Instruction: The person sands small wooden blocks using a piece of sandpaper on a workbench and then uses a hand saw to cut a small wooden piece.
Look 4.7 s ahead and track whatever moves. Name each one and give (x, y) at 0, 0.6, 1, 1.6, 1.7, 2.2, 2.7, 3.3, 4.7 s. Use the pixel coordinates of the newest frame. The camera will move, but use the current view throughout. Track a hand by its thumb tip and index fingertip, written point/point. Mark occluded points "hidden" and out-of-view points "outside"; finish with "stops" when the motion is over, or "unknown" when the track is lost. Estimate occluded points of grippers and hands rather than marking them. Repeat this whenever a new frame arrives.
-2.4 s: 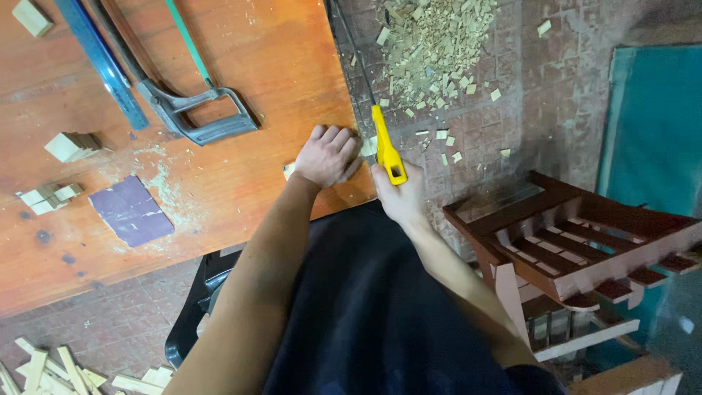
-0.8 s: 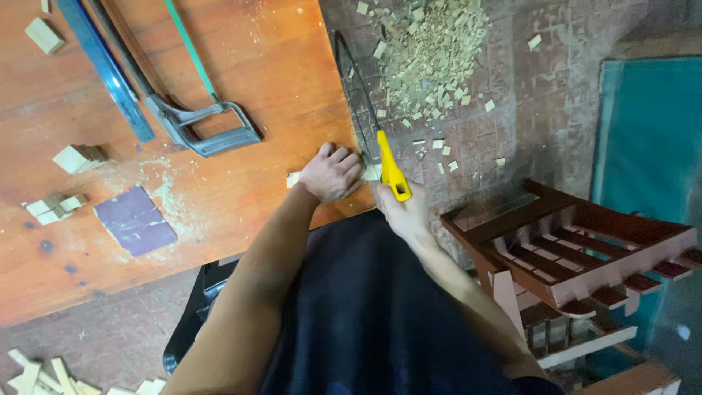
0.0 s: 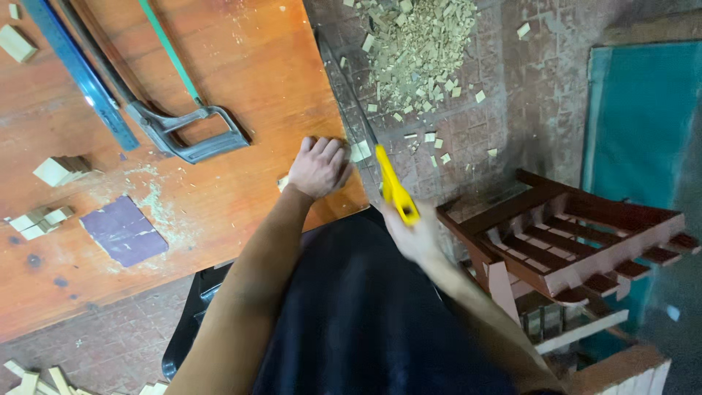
yellow-handled hacksaw: (371, 134) (376, 154) (358, 123) (363, 122) (374, 151) (361, 117) (367, 132) (376, 142) (379, 159)
right hand: (383, 209)/(389, 222) (392, 234)/(402, 250) (373, 197)/(381, 208) (373, 193)/(382, 210) (393, 229)/(398, 243) (370, 189)/(377, 199) (380, 204)/(388, 217) (377, 219)/(384, 232) (386, 233)/(393, 242)

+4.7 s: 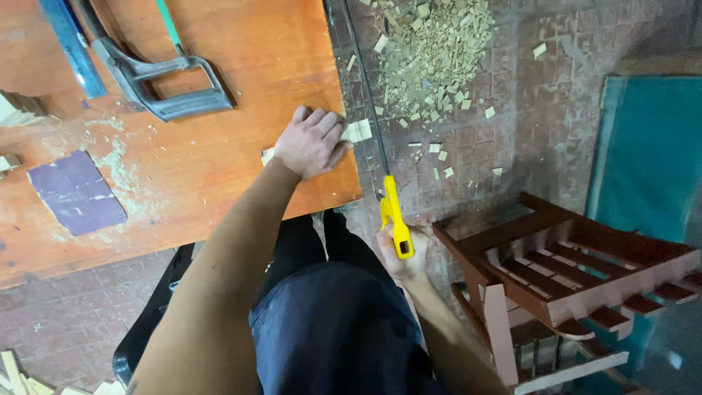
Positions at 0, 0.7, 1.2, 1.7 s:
right hand: (380, 227)/(388, 239) (382, 238)/(388, 239) (395, 230)/(397, 238) (397, 224)/(394, 228)

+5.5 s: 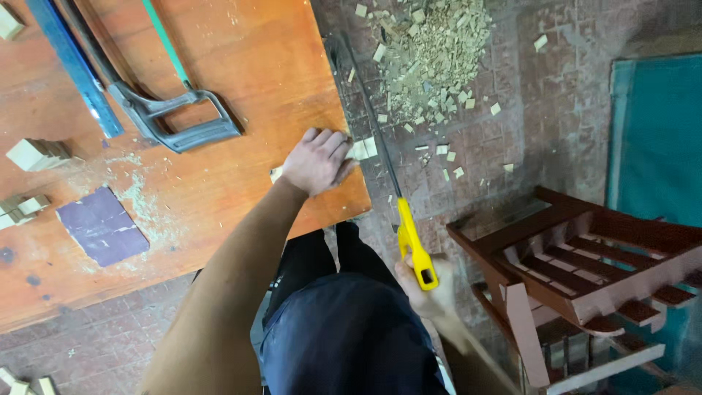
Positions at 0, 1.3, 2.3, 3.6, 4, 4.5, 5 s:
yellow-handled hacksaw: (389, 170) (391, 173) (332, 148) outside outside outside outside
gray hacksaw with green and yellow blade: (134, 53) (134, 53) (134, 53) (134, 53) (134, 53) (99, 9) outside
short pale wooden strip: (324, 161) (324, 164) (313, 168) (278, 184) (259, 184) (271, 183) (248, 185)
left hand: (355, 161)/(346, 145) (354, 162)/(342, 154) (350, 169)/(340, 154) (294, 186)/(286, 173) (280, 192)/(264, 175) (269, 194)/(260, 190) (262, 192)/(257, 175)
right hand: (393, 268)/(402, 278) (401, 262)/(408, 273) (364, 258)/(384, 282) (259, 125)/(254, 98) (252, 120)/(251, 92) (194, 166)/(171, 128) (173, 117)/(176, 106)

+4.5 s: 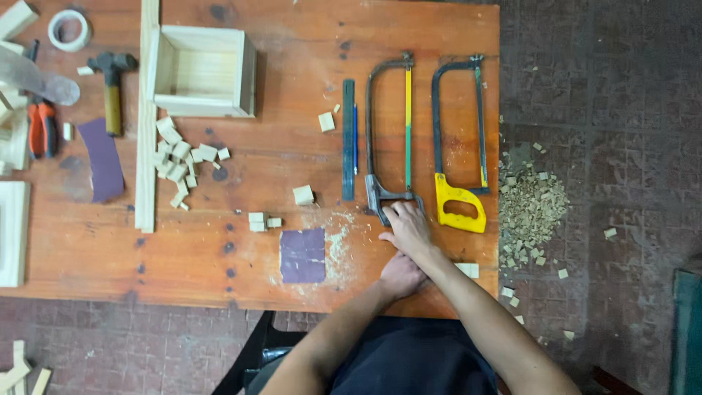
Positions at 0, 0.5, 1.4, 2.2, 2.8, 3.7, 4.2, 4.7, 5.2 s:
gray hacksaw with green and yellow blade: (391, 140) (417, 140) (626, 294) (589, 279) (572, 274) (600, 260) (551, 248) (585, 262) (572, 256)
short pale wooden strip: (438, 269) (431, 265) (478, 275) (489, 273) stops
left hand: (434, 276)/(427, 271) (439, 273)/(441, 260) (489, 286)/(494, 270) (508, 282)/(506, 266) (508, 278)/(507, 265) (512, 276)/(505, 265) (515, 280)/(503, 271) (512, 276)/(504, 268) (509, 279)/(502, 269)
right hand: (383, 237)/(384, 209) (421, 209)/(428, 205) (592, 348)/(599, 376) (557, 334)/(562, 358) (545, 335)/(550, 357) (557, 310)/(581, 335) (521, 296)/(527, 314) (546, 314)/(559, 339) (537, 302)/(549, 323)

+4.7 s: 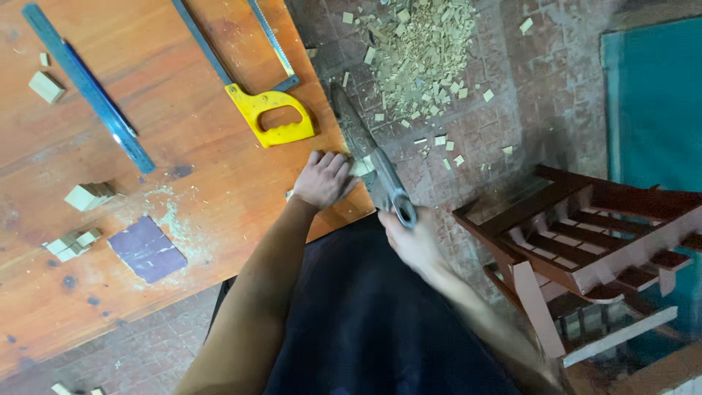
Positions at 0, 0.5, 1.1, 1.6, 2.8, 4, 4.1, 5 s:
gray hacksaw with green and yellow blade: (373, 154) (365, 145) (357, 125) (377, 162) (357, 133) (359, 134) (354, 126) (366, 151)
right hand: (378, 213)/(391, 237) (372, 202)/(384, 221) (363, 183)/(383, 196) (383, 223)/(397, 245) (362, 178)/(369, 190) (354, 160)/(361, 173) (358, 170)/(366, 184) (376, 215)/(390, 234)

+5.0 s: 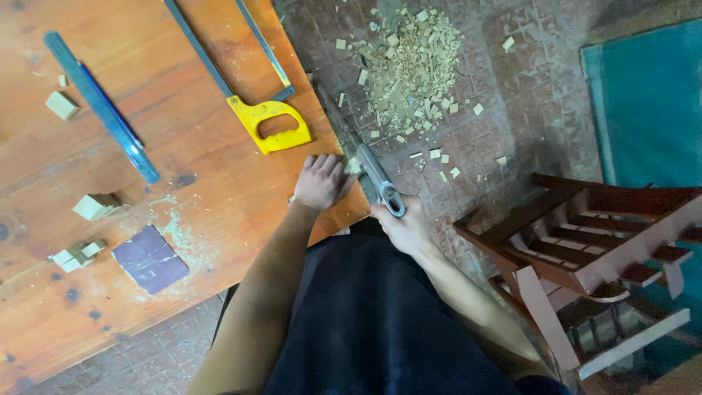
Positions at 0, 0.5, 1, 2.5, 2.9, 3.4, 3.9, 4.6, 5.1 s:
gray hacksaw with green and yellow blade: (360, 148) (378, 163) (367, 151) (373, 160) (357, 146) (361, 139) (376, 153) (371, 152) (364, 148)
right hand: (372, 210)/(386, 226) (390, 216)/(406, 244) (372, 202)/(388, 220) (386, 222)/(404, 231) (366, 197)/(376, 212) (369, 196)/(380, 209) (384, 205)/(401, 217) (382, 208)/(393, 219) (374, 203)/(387, 218)

